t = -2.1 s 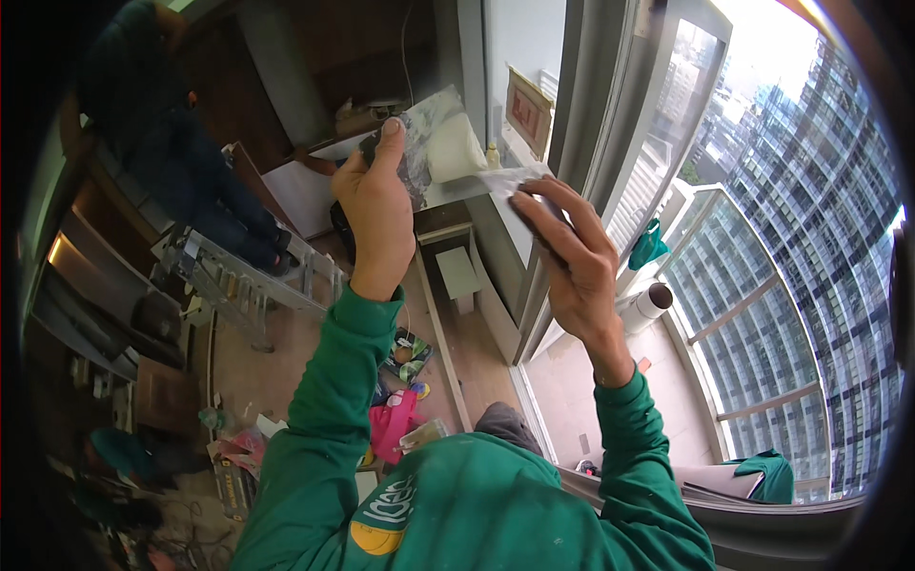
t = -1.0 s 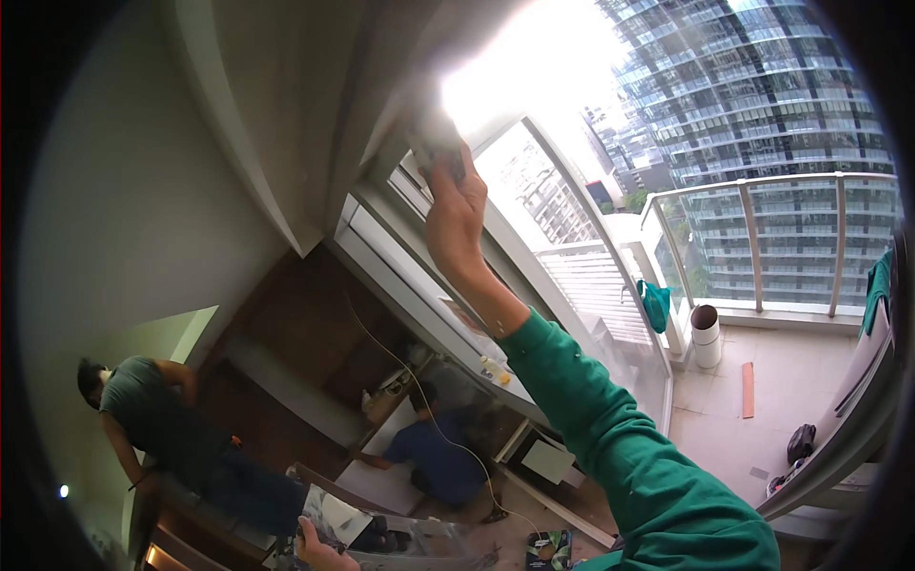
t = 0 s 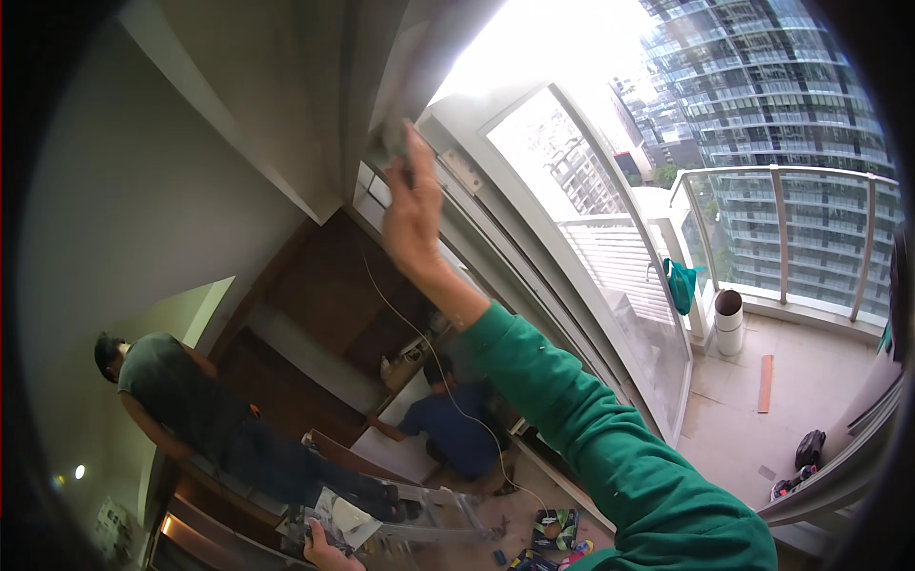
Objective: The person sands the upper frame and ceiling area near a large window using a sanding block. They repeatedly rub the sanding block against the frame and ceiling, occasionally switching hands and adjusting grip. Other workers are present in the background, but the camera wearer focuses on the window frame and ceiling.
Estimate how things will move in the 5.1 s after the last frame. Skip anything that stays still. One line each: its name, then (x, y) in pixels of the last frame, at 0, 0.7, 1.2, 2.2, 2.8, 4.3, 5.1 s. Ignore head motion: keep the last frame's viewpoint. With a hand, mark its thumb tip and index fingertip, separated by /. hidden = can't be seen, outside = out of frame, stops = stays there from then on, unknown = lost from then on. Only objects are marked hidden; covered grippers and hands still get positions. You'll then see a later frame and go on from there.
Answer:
wide metal scraper with putty mound: (340, 520) (345, 528) (347, 537) (425, 438) (444, 399) (510, 256) (508, 271)
flat metal scraper with dark grip: (395, 143) (362, 118) (388, 137) (460, 410) (514, 390) (546, 116) (515, 101)
left hand: (322, 524)/(325, 521) (329, 532)/(324, 523) (338, 545)/(328, 532) (398, 436)/(406, 421) (405, 397)/(417, 384) (479, 254)/(489, 248) (480, 267)/(481, 263)
right hand: (396, 161)/(408, 123) (344, 123)/(367, 81) (429, 122)/(413, 119) (478, 421)/(463, 397) (544, 406)/(509, 397) (552, 113)/(546, 107) (522, 111)/(512, 100)

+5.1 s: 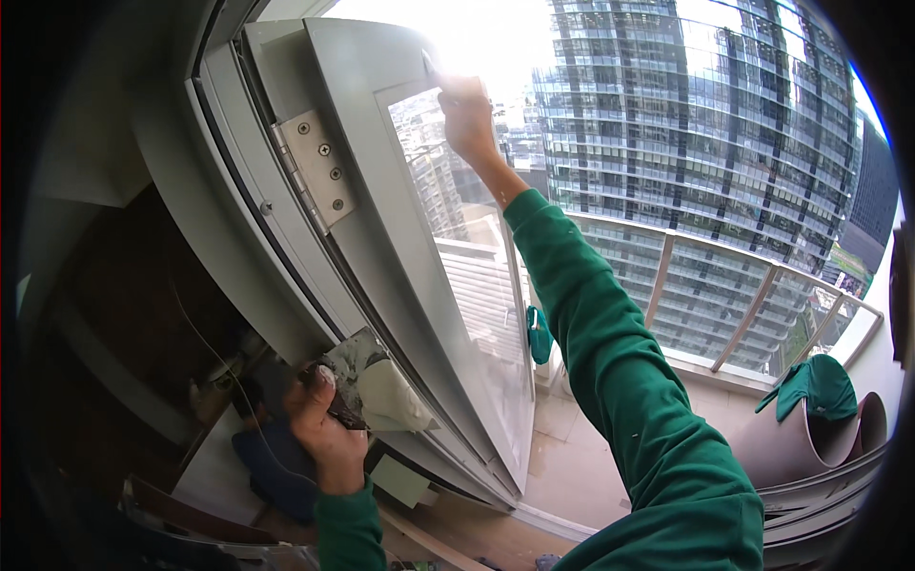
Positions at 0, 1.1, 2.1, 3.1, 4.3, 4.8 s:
wide metal scraper with putty mound: (372, 385) (372, 393) (377, 379) (378, 525) outside outside
flat metal scraper with dark grip: (440, 74) (452, 68) (525, 97) (464, 561) outside outside
left hand: (319, 374)/(322, 361) (319, 383)/(321, 366) (320, 373)/(329, 345) (325, 526)/(333, 505) outside outside
right hand: (444, 92)/(436, 72) (462, 78)/(455, 64) (544, 91)/(536, 88) (466, 567)/(439, 544) outside outside

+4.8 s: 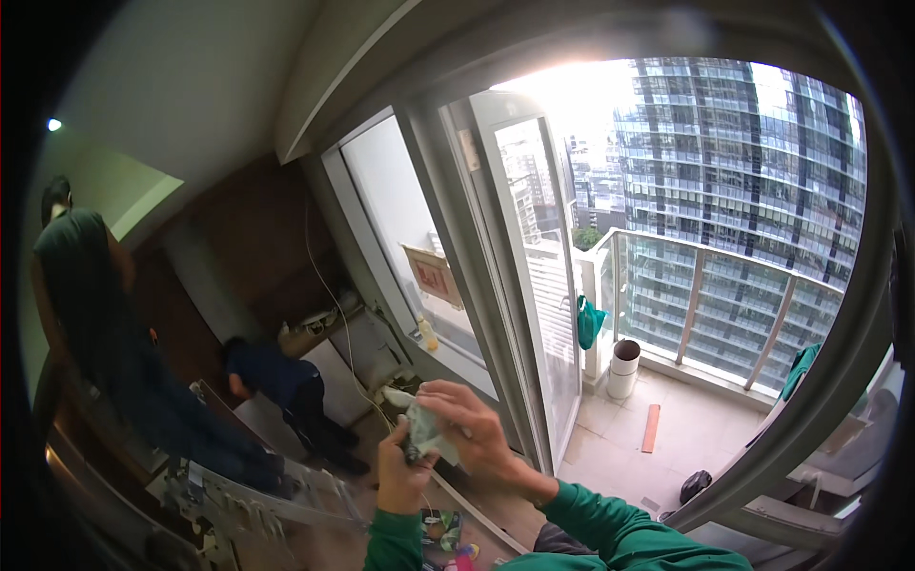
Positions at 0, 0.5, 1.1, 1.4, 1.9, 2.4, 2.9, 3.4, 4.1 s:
wide metal scraper with putty mound: (419, 433) (395, 416) (440, 422) (413, 379) (400, 358) (397, 357) (443, 487) (440, 491) (444, 503)
flat metal scraper with dark grip: (415, 405) (461, 420) (492, 450) (539, 380) (466, 365) (460, 411) (535, 111) (541, 71) (556, 104)
left hand: (391, 417)/(406, 412) (370, 407)/(386, 401) (419, 408)/(433, 404) (386, 361)/(402, 360) (371, 341)/(382, 335) (363, 364)/(366, 356) (418, 484)/(426, 480) (421, 488)/(428, 487) (431, 504)/(429, 497)
right hand: (439, 417)/(424, 398) (474, 437)/(454, 422) (496, 432)/(485, 442) (557, 378)/(551, 370) (506, 382)/(458, 376) (503, 416)/(456, 402) (557, 138)/(521, 100) (560, 93)/(524, 58) (561, 130)/(540, 98)

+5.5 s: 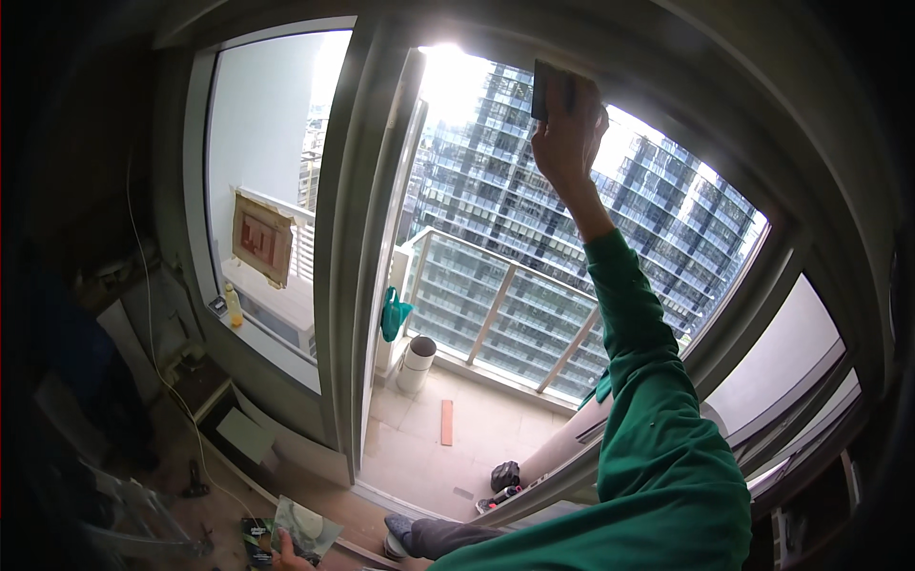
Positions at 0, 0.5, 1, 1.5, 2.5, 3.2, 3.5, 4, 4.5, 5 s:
wide metal scraper with putty mound: (303, 530) (306, 534) (314, 532) (336, 381) (293, 373) (300, 567) (295, 558) (303, 556) stops
flat metal scraper with dark grip: (555, 90) (535, 72) (523, 93) (415, 350) (372, 437) (504, 67) (504, 63) (477, 93) (476, 60) (450, 93)
left hand: (317, 562)/(282, 525) (318, 560)/(283, 531) (288, 533)/(285, 525) (300, 380)/(312, 368) (254, 386)/(255, 376) outside/(288, 561) outside/(285, 554) outside/(289, 562) (313, 560)/(283, 553) (304, 557)/(279, 553)
right hand: (547, 118)/(551, 77) (531, 95)/(526, 56) (517, 115)/(519, 79) (438, 359)/(414, 337) (407, 436)/(372, 423) (502, 89)/(501, 48) (503, 85)/(500, 43) (476, 108)/(476, 80) (473, 77)/(474, 40) (448, 111)/(444, 82)

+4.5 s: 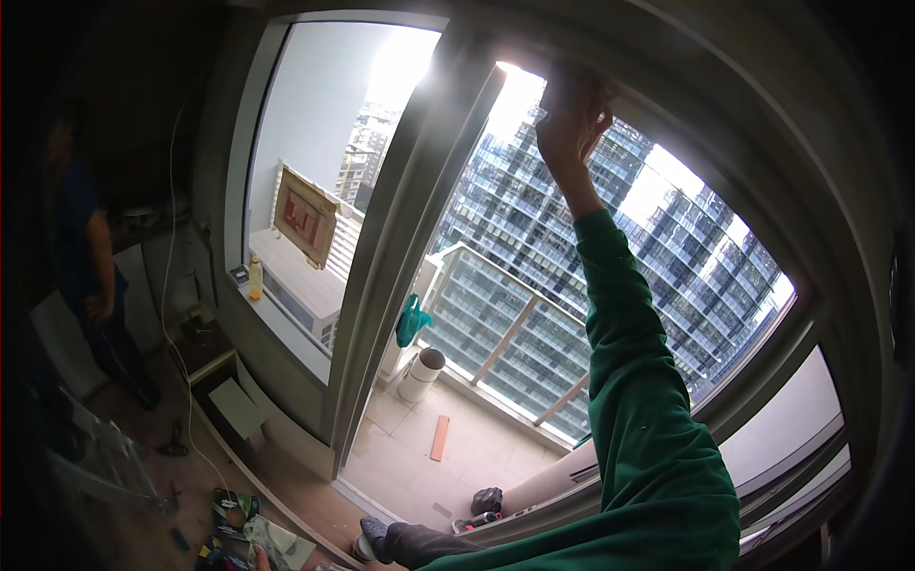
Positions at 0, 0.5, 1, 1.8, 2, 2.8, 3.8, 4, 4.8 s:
wide metal scraper with putty mound: (280, 545) (284, 544) (280, 545) (281, 548) (283, 544) (301, 535) (395, 393) (375, 390) (333, 319)
flat metal scraper with dark grip: (560, 91) (530, 118) (545, 84) (535, 104) (535, 88) (631, 141) (477, 385) (459, 394) (448, 397)
left hand: (291, 549)/(261, 535) (283, 544)/(256, 534) (280, 541)/(258, 534) (272, 544)/(258, 539) (273, 544)/(260, 540) (279, 533)/(271, 529) (350, 378)/(367, 363) (345, 373)/(356, 358) (317, 293)/(326, 291)
right hand: (554, 107)/(563, 71) (525, 134)/(527, 105) (539, 99)/(546, 63) (560, 122)/(527, 97) (564, 103)/(534, 80) (653, 143)/(633, 131) (486, 416)/(482, 377) (468, 425)/(464, 395) (451, 405)/(445, 389)

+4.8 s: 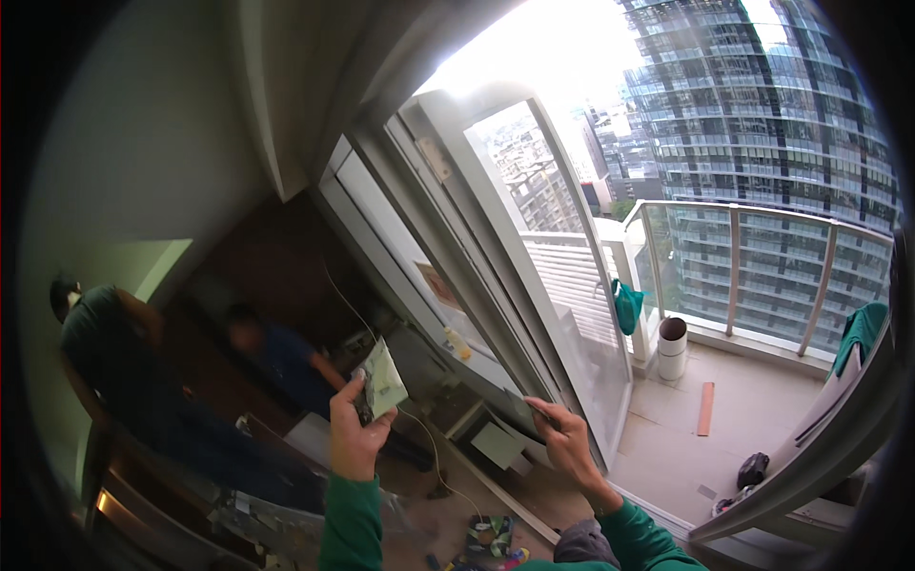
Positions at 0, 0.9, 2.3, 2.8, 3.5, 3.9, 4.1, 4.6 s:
wide metal scraper with putty mound: (379, 383) (348, 306) (433, 547) (426, 563) (350, 435) (274, 377) (277, 388) (334, 421)
flat metal scraper with dark grip: (532, 408) (440, 309) (523, 475) (521, 484) (472, 361) (308, 392) (304, 387) (230, 239)
left hand: (356, 373)/(368, 368) (324, 296)/(326, 284) (403, 537)/(417, 531) (405, 559)/(414, 548) (320, 435)/(330, 419) (236, 381)/(259, 365) (242, 386)/(267, 372) (311, 438)/(322, 425)
right hand: (536, 416)/(528, 401) (482, 338)/(441, 321) (533, 462)/(529, 463) (538, 471)/(534, 472) (501, 391)/(464, 351) (356, 417)/(291, 404) (349, 411)/(298, 400) (297, 283)/(209, 256)

